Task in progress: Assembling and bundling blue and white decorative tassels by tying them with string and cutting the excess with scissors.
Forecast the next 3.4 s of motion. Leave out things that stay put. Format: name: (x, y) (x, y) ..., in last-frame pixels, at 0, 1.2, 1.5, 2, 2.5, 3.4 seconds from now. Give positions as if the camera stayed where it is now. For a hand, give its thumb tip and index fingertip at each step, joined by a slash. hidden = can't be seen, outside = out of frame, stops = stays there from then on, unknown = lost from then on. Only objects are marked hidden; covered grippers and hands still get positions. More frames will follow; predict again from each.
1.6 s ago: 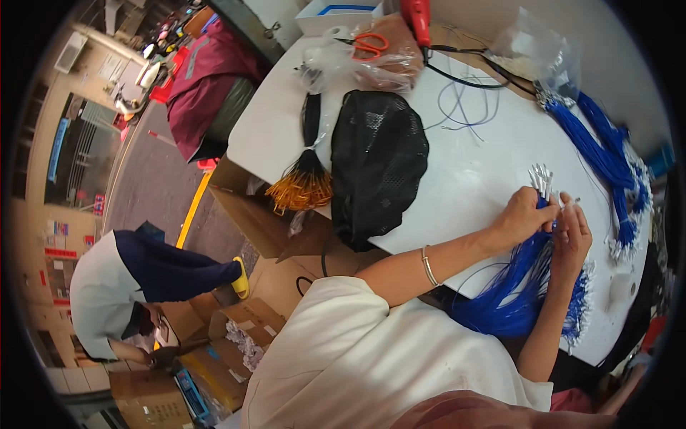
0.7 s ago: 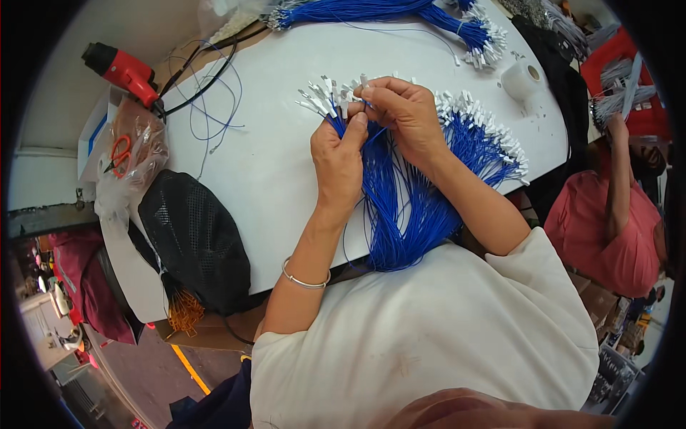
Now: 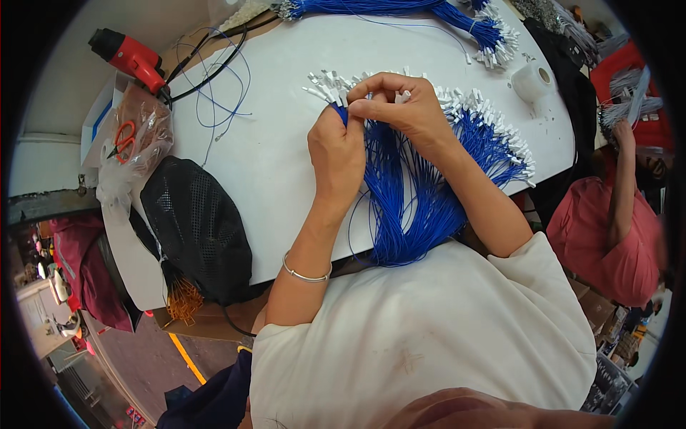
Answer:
left hand: (357, 111)/(360, 120) (368, 108)/(372, 104) (375, 109)/(379, 112) (378, 111)/(379, 117) (360, 105)/(369, 107) (372, 110)/(380, 110)
right hand: (361, 102)/(357, 97) (369, 93)/(365, 92) (376, 87)/(371, 85) (365, 91)/(360, 87) (365, 90)/(362, 89) (366, 87)/(362, 83)

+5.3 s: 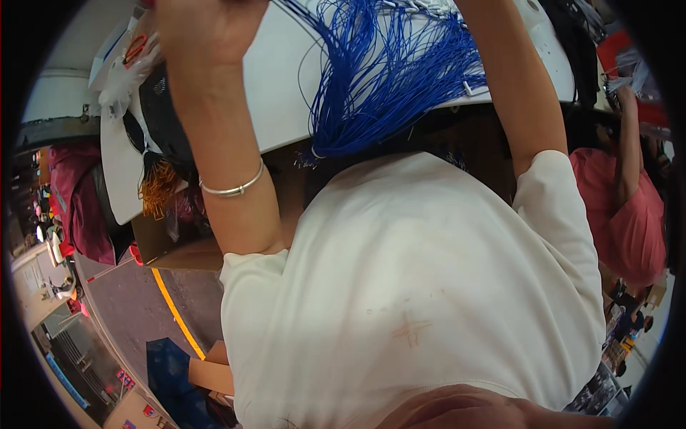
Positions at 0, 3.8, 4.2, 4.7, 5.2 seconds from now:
large bundle of blue strings with white tips: (381, 70) (374, 53) (378, 57) stops

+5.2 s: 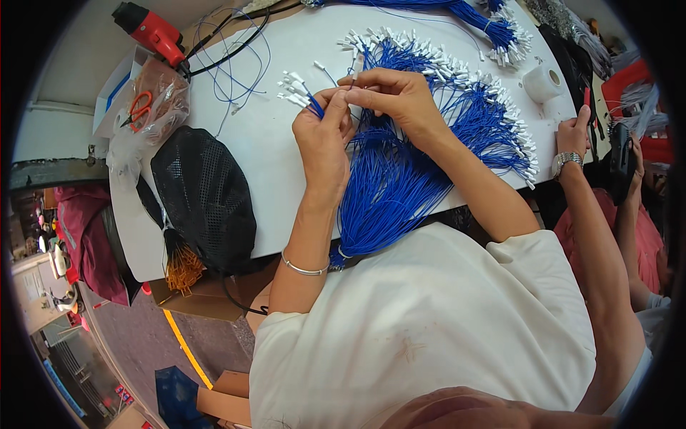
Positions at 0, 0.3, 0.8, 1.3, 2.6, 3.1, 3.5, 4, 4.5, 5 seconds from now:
left hand: (342, 91)/(351, 89) (353, 99)/(358, 99) (363, 106)/(369, 109) (352, 103)/(354, 96) (346, 105)/(356, 107) (354, 111)/(362, 116) (357, 111)/(364, 123) (351, 110)/(358, 114) (353, 111)/(356, 107) (358, 105)/(354, 103)
right hand: (357, 84)/(351, 86) (358, 86)/(355, 87) (355, 86)/(350, 87) (358, 87)/(357, 89) (347, 93)/(340, 93) (353, 86)/(349, 87) (341, 111)/(343, 111) (350, 97)/(350, 98) (368, 76)/(366, 78) (362, 83)/(359, 83)

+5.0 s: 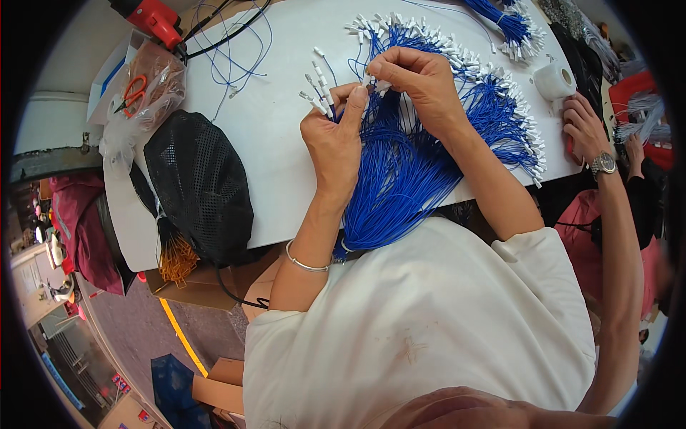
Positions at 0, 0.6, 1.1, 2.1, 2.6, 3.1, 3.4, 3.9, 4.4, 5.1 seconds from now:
left hand: (365, 91)/(361, 88) (354, 94)/(360, 91) (363, 94)/(367, 91) (350, 94)/(354, 89) (358, 99)/(361, 96) (356, 97)/(359, 96) (366, 100)/(368, 98) (378, 108)/(382, 108) (355, 97)/(365, 95) (353, 97)/(363, 97)
right hand: (371, 67)/(367, 68) (362, 82)/(360, 84) (370, 72)/(365, 71) (354, 92)/(356, 93) (366, 75)/(361, 74) (358, 84)/(356, 81) (366, 75)/(362, 75) (355, 89)/(347, 87) (359, 78)/(356, 77) (358, 81)/(356, 81)

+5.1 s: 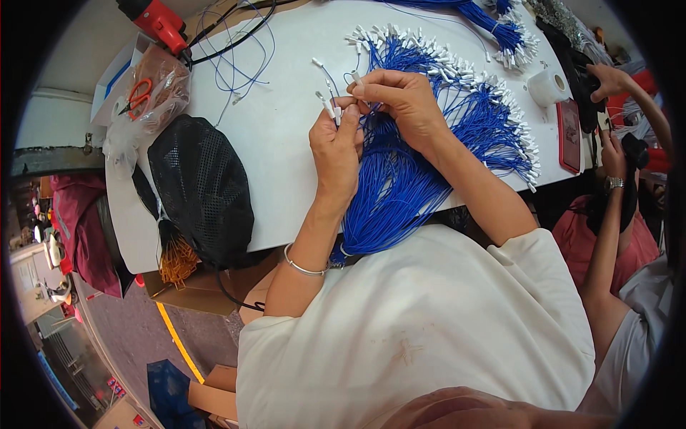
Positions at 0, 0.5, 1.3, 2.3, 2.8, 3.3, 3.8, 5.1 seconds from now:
left hand: (351, 105)/(361, 105) (330, 100)/(342, 95) (352, 104)/(351, 103) (335, 101)/(321, 67) (358, 104)/(362, 96) (360, 106)/(356, 87) (358, 109)/(358, 89) (358, 110)/(360, 93)
right hand: (355, 90)/(354, 90) (360, 83)/(355, 83) (361, 85)/(360, 86) (355, 97)/(353, 97) (358, 92)/(354, 93) (363, 82)/(361, 83) (365, 82)/(362, 83) (366, 76)/(362, 82)

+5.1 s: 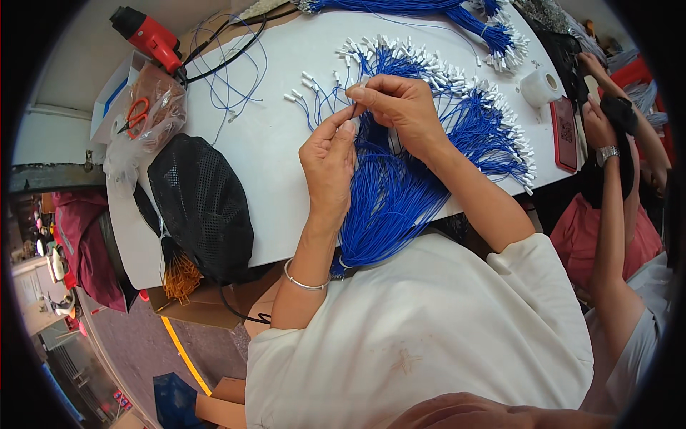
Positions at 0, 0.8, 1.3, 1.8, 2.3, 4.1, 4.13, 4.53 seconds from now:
large bundle of blue strings with white tips: (402, 172) (403, 168) (406, 167) (407, 165) (406, 164) (431, 164) (431, 164) (427, 156)
left hand: (352, 125)/(353, 108) (330, 89)/(333, 84) (337, 64)/(346, 58) (358, 90)/(365, 84) (365, 92)/(369, 88) (427, 114)/(419, 95) (440, 106)/(434, 89) (469, 89)/(467, 74)
right hand: (358, 91)/(354, 96) (365, 78)/(378, 94) (374, 68)/(368, 71) (380, 66)/(372, 66) (374, 73)/(369, 72) (479, 59)/(491, 44) (480, 66)/(493, 53) (479, 92)/(485, 85)

